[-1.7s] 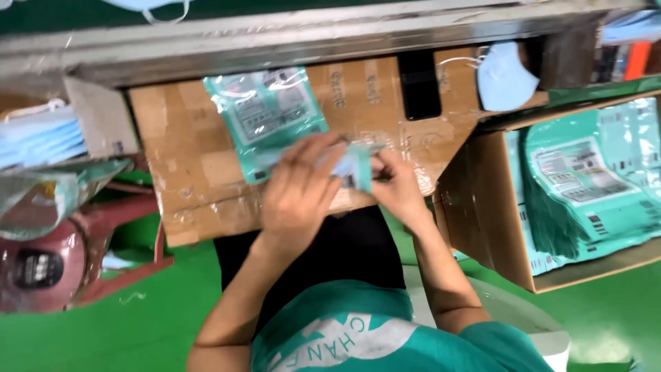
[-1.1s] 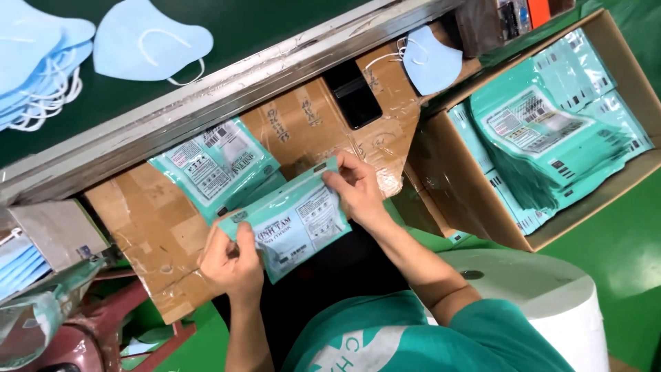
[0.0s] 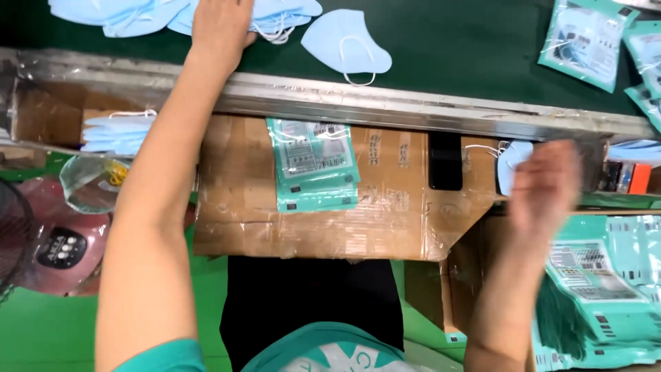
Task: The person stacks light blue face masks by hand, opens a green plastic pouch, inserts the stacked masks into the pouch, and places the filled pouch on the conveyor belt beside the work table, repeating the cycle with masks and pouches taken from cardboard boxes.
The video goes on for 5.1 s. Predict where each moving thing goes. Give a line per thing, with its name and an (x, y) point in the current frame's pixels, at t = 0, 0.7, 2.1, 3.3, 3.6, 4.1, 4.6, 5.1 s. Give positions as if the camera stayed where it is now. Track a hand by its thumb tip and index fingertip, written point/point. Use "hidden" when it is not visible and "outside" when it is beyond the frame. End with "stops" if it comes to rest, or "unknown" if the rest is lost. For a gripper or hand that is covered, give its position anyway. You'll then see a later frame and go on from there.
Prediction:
green plastic mask pouch: (313, 157) (313, 157) (313, 157) (321, 161) (347, 155) (350, 162) (405, 150) (457, 233)
stack of light blue face masks: (327, 46) (404, 74) (414, 214) (349, 212) (370, 208) (376, 194) (396, 150) (434, 220)
right hand: (564, 159)/(558, 147) (459, 194)/(474, 177) (401, 226)/(441, 187) (359, 204)/(366, 201) (376, 201)/(383, 191) (385, 200)/(402, 188) (404, 201)/(403, 188) (466, 241)/(494, 225)

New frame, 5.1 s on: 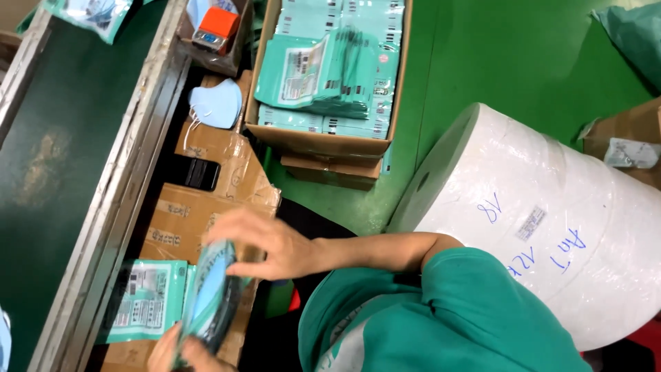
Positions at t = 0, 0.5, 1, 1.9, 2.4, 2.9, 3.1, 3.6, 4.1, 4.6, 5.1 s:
green plastic mask pouch: (91, 14) (91, 14) (91, 14) (91, 14) outside hidden hidden hidden hidden hidden hidden
green plastic mask pouch: (210, 295) (224, 306) (227, 306) outside outside outside outside outside hidden hidden hidden
stack of light blue face masks: (212, 284) (237, 308) (238, 310) hidden hidden hidden hidden hidden hidden hidden hidden
stack of light blue face masks: hidden outside outside outside outside outside outside outside outside (77, 282) (223, 245)
left hand: (200, 324)/(188, 320) (179, 356)/(176, 348) (202, 337)/(200, 334) (110, 262)/(59, 257) (165, 176)/(103, 156) (157, 174)/(94, 157) (159, 181)/(98, 163) (158, 190)/(95, 175) (63, 354)/outside (92, 279)/(76, 271) (73, 327)/(34, 330)
right hand: (230, 271)/(213, 246) (210, 262)/(210, 258) (217, 293)/(222, 285) outside outside outside outside (146, 51)/(95, 17) (254, 234)/(236, 227) (201, 285)/(165, 266) (238, 255)/(230, 240)

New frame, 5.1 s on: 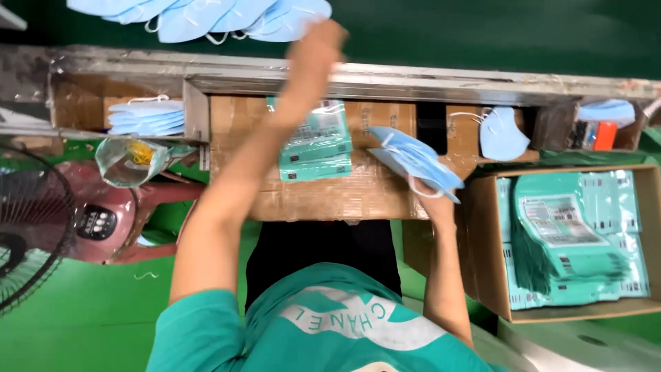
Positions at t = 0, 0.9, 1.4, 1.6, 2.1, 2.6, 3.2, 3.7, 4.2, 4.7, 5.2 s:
green plastic mask pouch: (314, 134) (314, 134) (314, 134) (314, 134) (314, 134) (315, 116) (341, 116) (377, 128) (378, 109) (391, 109) (415, 155)
stack of light blue face masks: (415, 161) (407, 164) (401, 166) (398, 174) (390, 185) (373, 150) (358, 158) (376, 181) (398, 152) (381, 109) (383, 152)
left hand: (341, 63)/(344, 37) (395, 195)/(399, 137) (397, 183)/(395, 143) (393, 188)/(390, 145) (384, 193)/(373, 151) (324, 143)/(330, 136) (353, 154)/(361, 132) (378, 162)/(383, 157) (375, 154)/(371, 141) (381, 177)/(382, 166) (372, 144)/(375, 132)
right hand: (407, 176)/(417, 166) (406, 181)/(447, 142) (393, 180)/(438, 141) (387, 183)/(430, 149) (377, 194)/(414, 156) (391, 154)/(396, 145) (374, 147)/(379, 135) (392, 157)/(401, 149) (414, 141)/(448, 128) (398, 148)/(391, 143) (427, 156)/(447, 141)

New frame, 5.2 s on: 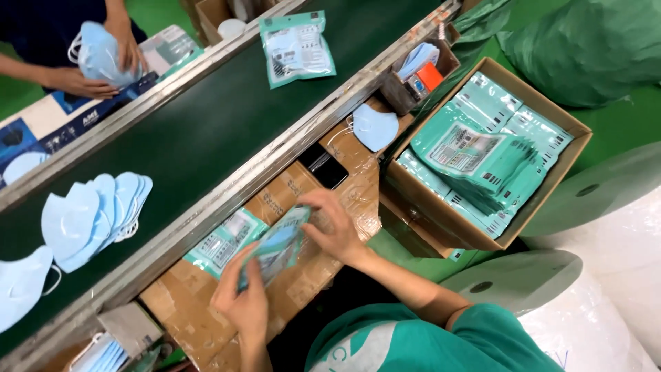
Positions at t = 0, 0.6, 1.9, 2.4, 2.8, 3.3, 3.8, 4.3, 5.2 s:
green plastic mask pouch: (274, 248) (293, 266) (265, 107) hidden hidden hidden hidden hidden hidden
green plastic mask pouch: (225, 243) (225, 243) (225, 243) (225, 243) (225, 243) (164, 278) (144, 275) (146, 244) (224, 211)
stack of light blue face masks: (277, 244) (300, 270) hidden hidden hidden hidden hidden hidden hidden
stack of light blue face masks: (95, 217) (95, 217) (143, 276) (247, 250) (262, 245) (268, 232) (242, 265) (263, 256) (252, 203)
left hand: (252, 257)/(246, 248) (268, 265)/(263, 258) (258, 235)/(256, 218) (326, 258)/(279, 228) (322, 253)/(284, 225) (252, 258)/(248, 253) (255, 264)/(248, 253) (280, 263)/(261, 263) (310, 253)/(308, 246)
right hand: (301, 224)/(302, 204) (307, 231)/(306, 229) (282, 219)/(271, 191) (321, 251)/(312, 210) (317, 256)/(311, 215) (314, 213)/(310, 203) (278, 245)/(275, 237) (302, 242)/(302, 233) (310, 232)/(304, 235)

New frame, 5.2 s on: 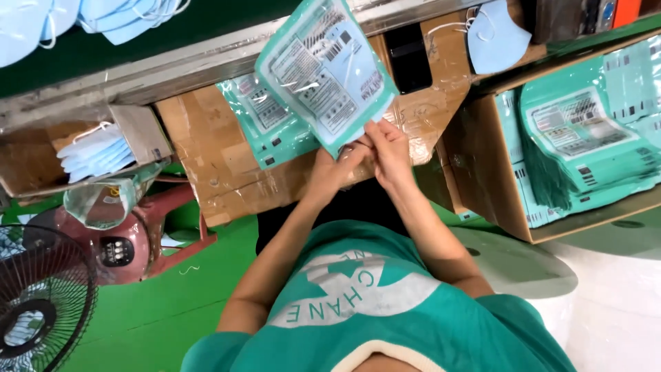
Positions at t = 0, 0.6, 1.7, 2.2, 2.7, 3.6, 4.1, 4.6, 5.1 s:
green plastic mask pouch: (325, 70) (334, 119) (359, 159) (340, 146) outside hidden hidden hidden hidden
green plastic mask pouch: (258, 114) (258, 114) (258, 114) (258, 114) (258, 114) (258, 114) (258, 114) (252, 103) (296, 93)
stack of light blue face masks: (349, 72) (346, 122) (359, 164) (335, 152) outside hidden hidden hidden hidden
stack of light blue face masks: (129, 17) (129, 17) (129, 17) (129, 17) (237, 66) (376, 131) (382, 123) (318, 122) (343, 147)
left hand: (358, 155)/(358, 146) (366, 183)/(368, 173) (329, 142)/(324, 136) (308, 120)/(303, 112) unknown
right hand: (370, 132)/(360, 132) (379, 142)/(379, 132) (392, 128)/(389, 126) (365, 140)/(364, 126) (424, 69)/(427, 50) (369, 152)/(391, 102) (391, 132)/(394, 114) (336, 109)/(334, 97) (345, 137)/(350, 127)

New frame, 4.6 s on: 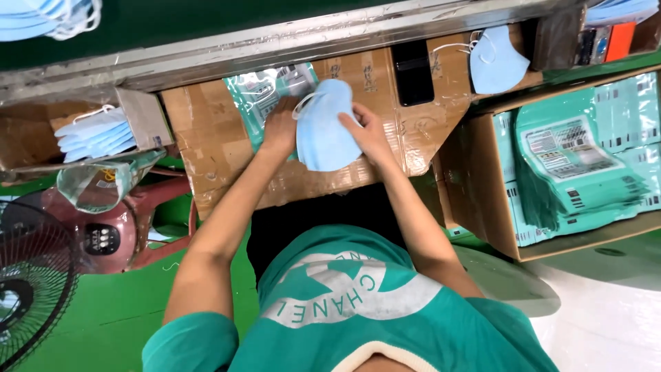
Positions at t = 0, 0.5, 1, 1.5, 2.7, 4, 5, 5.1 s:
green plastic mask pouch: (268, 101) (318, 95) (342, 97) (349, 93) (384, 157) (378, 173) (374, 172) (368, 176)
stack of light blue face masks: (327, 127) (350, 154) (367, 150) (344, 93) (362, 159) (351, 170) (350, 173) (345, 178)
left hand: (300, 118)/(300, 107) (332, 130)/(331, 126) (353, 141)/(345, 128) (361, 149)/(357, 138) (334, 138)/(332, 134) (367, 162)/(369, 159) (360, 163)/(359, 160) (354, 163)/(353, 159)
right hand: (347, 117)/(346, 105) (353, 145)/(359, 135) (375, 135)/(383, 116) (377, 138)/(368, 133) (418, 134)/(416, 125) (389, 171)/(395, 165) (380, 171)/(385, 161) (377, 172)/(384, 164)

